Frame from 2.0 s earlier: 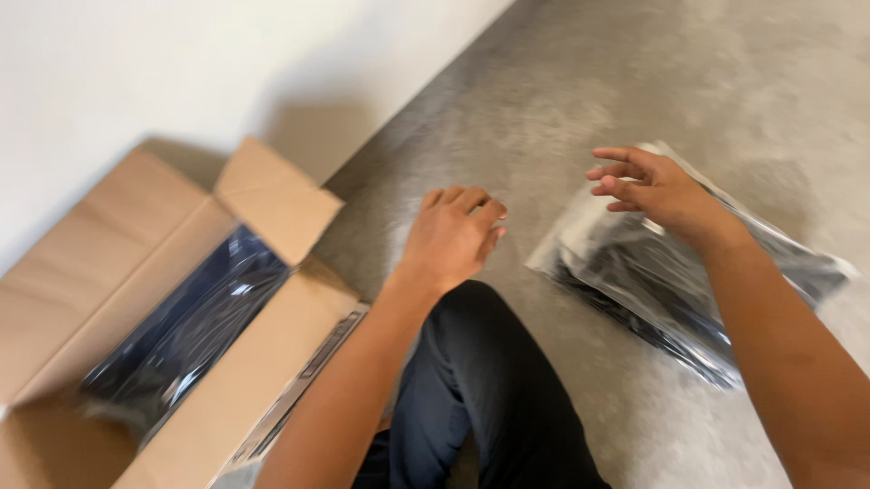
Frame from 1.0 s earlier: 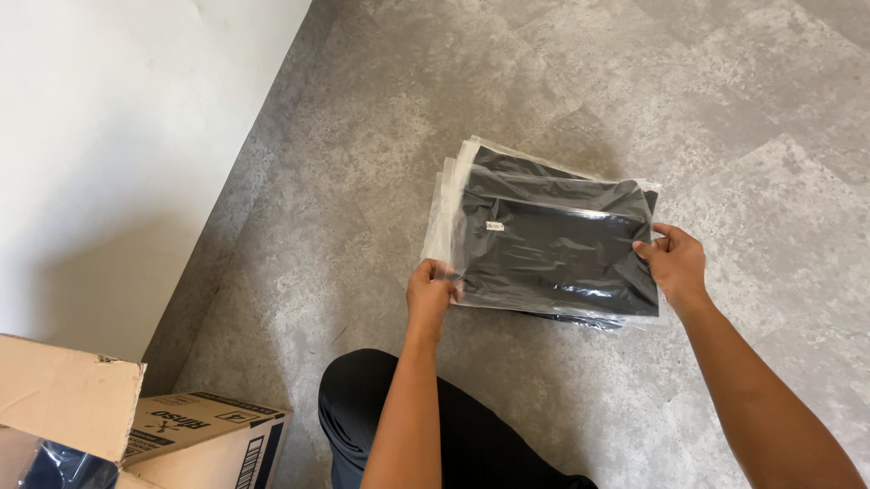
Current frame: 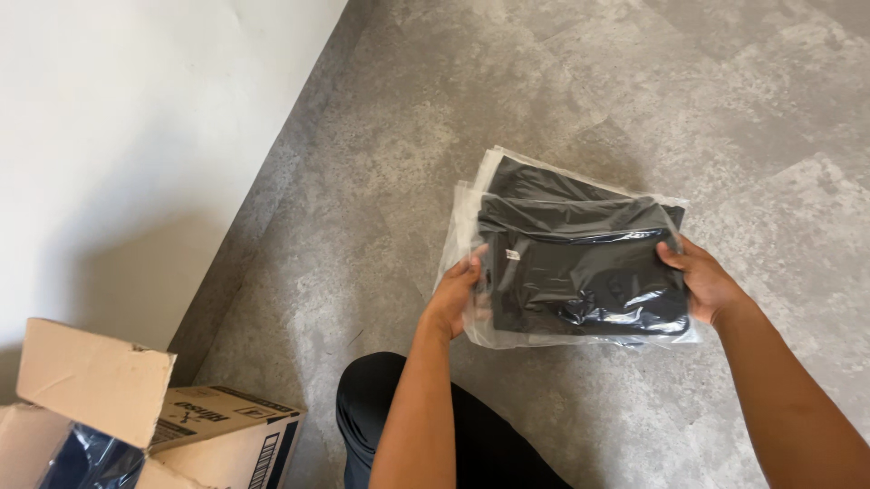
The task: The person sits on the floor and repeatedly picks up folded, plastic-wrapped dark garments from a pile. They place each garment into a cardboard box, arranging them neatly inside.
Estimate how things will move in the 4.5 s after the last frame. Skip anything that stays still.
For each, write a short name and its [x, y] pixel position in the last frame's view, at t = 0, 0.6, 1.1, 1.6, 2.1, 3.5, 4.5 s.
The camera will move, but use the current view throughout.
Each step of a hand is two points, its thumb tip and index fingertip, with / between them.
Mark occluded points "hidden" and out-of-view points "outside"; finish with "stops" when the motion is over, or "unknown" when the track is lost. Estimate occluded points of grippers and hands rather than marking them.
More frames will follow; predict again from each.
black garment in clear plastic bag: [579, 272] [571, 271] [515, 250] [260, 313] outside outside outside
left hand: [477, 256]/[488, 246] [459, 253]/[471, 237] [394, 242]/[408, 216] [79, 408]/[82, 331] outside outside outside
right hand: [656, 241]/[644, 235] [653, 244]/[641, 239] [601, 220]/[591, 197] [388, 208]/[371, 198] [47, 372]/[7, 357] outside [221, 437]/[139, 442]

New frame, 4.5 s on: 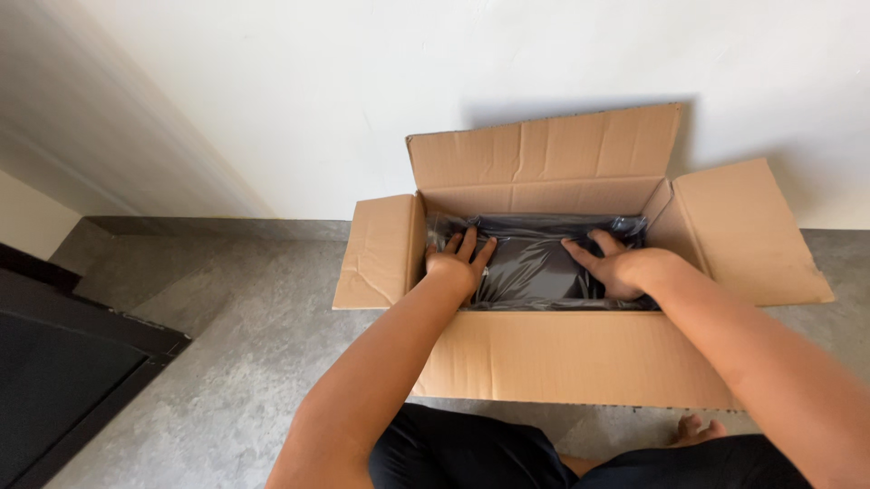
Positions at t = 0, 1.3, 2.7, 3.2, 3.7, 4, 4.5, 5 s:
black garment in clear plastic bag: [536, 264] [551, 240] stops
left hand: [458, 302]/[490, 242] [502, 294]/[506, 283] outside outside outside outside outside outside
right hand: [607, 310]/[577, 247] [667, 288]/[651, 260] outside outside outside outside outside outside

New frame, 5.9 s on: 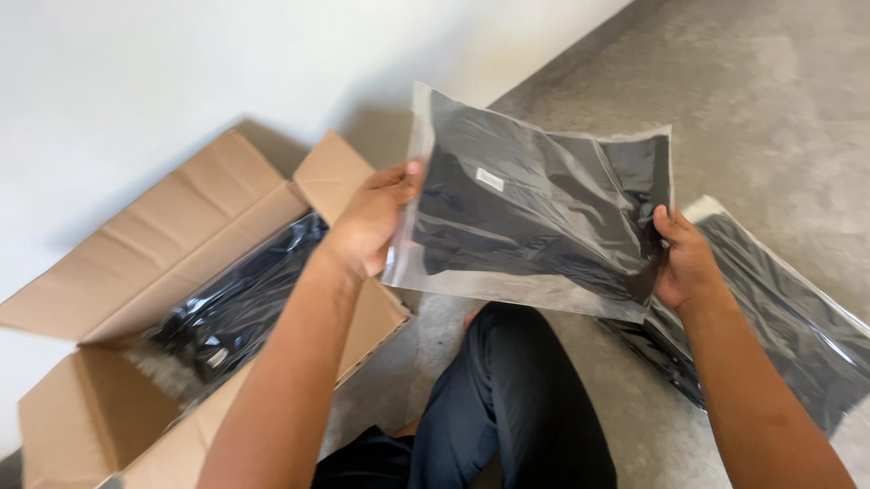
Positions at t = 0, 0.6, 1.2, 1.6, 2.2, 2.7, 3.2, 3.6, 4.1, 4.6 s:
black garment in clear plastic bag: [537, 206] [274, 251] [241, 276] [222, 309] [224, 318] [259, 306] [276, 304] [263, 307] [258, 307] [269, 281]
left hand: [421, 165]/[434, 165] [88, 316]/[119, 308] [127, 368]/[70, 347] [120, 371]/[82, 348] [150, 403]/[172, 383] [186, 394]/[190, 332] [213, 382]/[211, 332] [215, 377]/[213, 329] [205, 357]/[198, 333] [233, 324]/[230, 312]
right hand: [654, 207]/[643, 200] [369, 164]/[365, 170] [306, 201]/[307, 176] [269, 275]/[253, 231] [295, 303]/[300, 305] [322, 332]/[275, 269] [355, 316]/[294, 264] [307, 318]/[258, 282] [300, 298]/[300, 289] [299, 275]/[275, 267]

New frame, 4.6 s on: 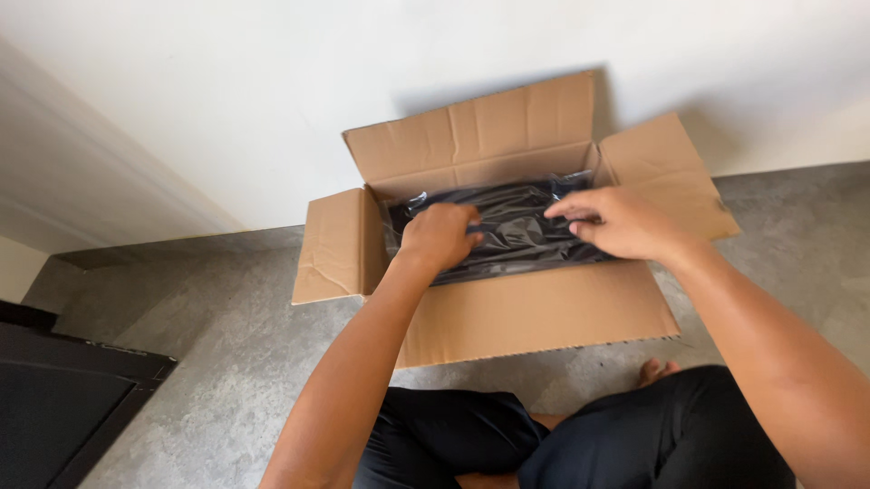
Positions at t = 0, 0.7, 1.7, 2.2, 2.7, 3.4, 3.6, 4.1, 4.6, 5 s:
charcoal garment in clear plastic bag: hidden outside outside outside outside outside outside outside [704, 223] [507, 201]
left hand: [478, 238]/[474, 226] outside outside outside outside outside outside [818, 253]/[836, 222] [533, 187]/[554, 144] [383, 229]/[381, 182]
right hand: [577, 231]/[552, 212] outside outside outside outside outside outside outside [866, 254]/outside [632, 185]/[626, 139]

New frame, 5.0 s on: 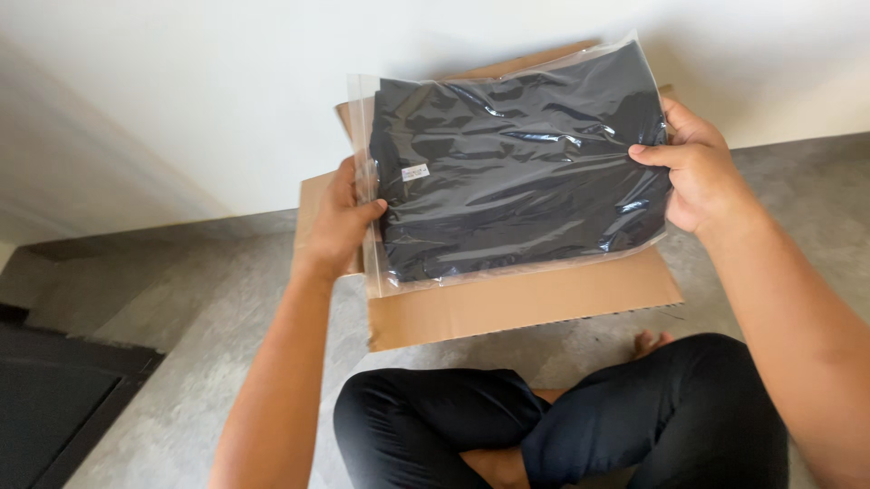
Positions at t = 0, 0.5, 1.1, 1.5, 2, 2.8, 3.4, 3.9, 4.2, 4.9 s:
charcoal garment in clear plastic bag: [514, 171] [497, 191] [490, 203] [490, 204] [493, 210] [490, 200] [479, 195] stops
left hand: [385, 204]/[382, 156] [370, 225]/[362, 157] [413, 256]/[432, 262] [417, 239]/[427, 216] [417, 272]/[434, 201] [437, 239]/[446, 229] [766, 249]/[776, 219] outside outside outside/[857, 403]
right hand: [633, 155]/[627, 110] [584, 160]/[603, 102] [561, 232]/[546, 236] [554, 213]/[543, 194] [558, 249]/[530, 182] [536, 225]/[525, 211] [810, 205]/[802, 182] outside outside outside

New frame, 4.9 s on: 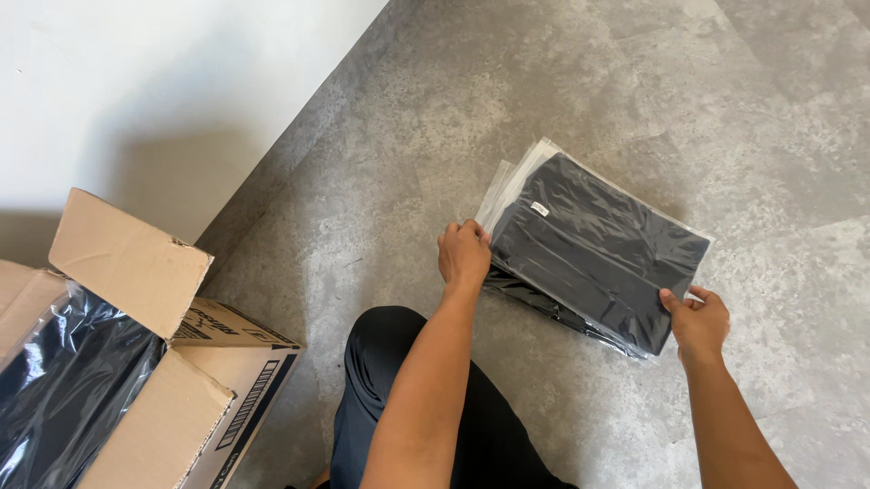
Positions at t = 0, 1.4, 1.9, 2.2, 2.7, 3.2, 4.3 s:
navy garment in clear plastic bag: [598, 247] [601, 280] [594, 268] [574, 254] [414, 226] [37, 365] outside
left hand: [485, 235]/[482, 240] [514, 241]/[509, 249] [495, 242]/[495, 223] [477, 219]/[481, 200] [335, 189]/[340, 129] outside outside
right hand: [665, 290]/[690, 290] [694, 292]/[684, 275] [683, 283]/[682, 266] [665, 271]/[668, 243] [554, 214]/[550, 184] [288, 194]/[260, 155] outside

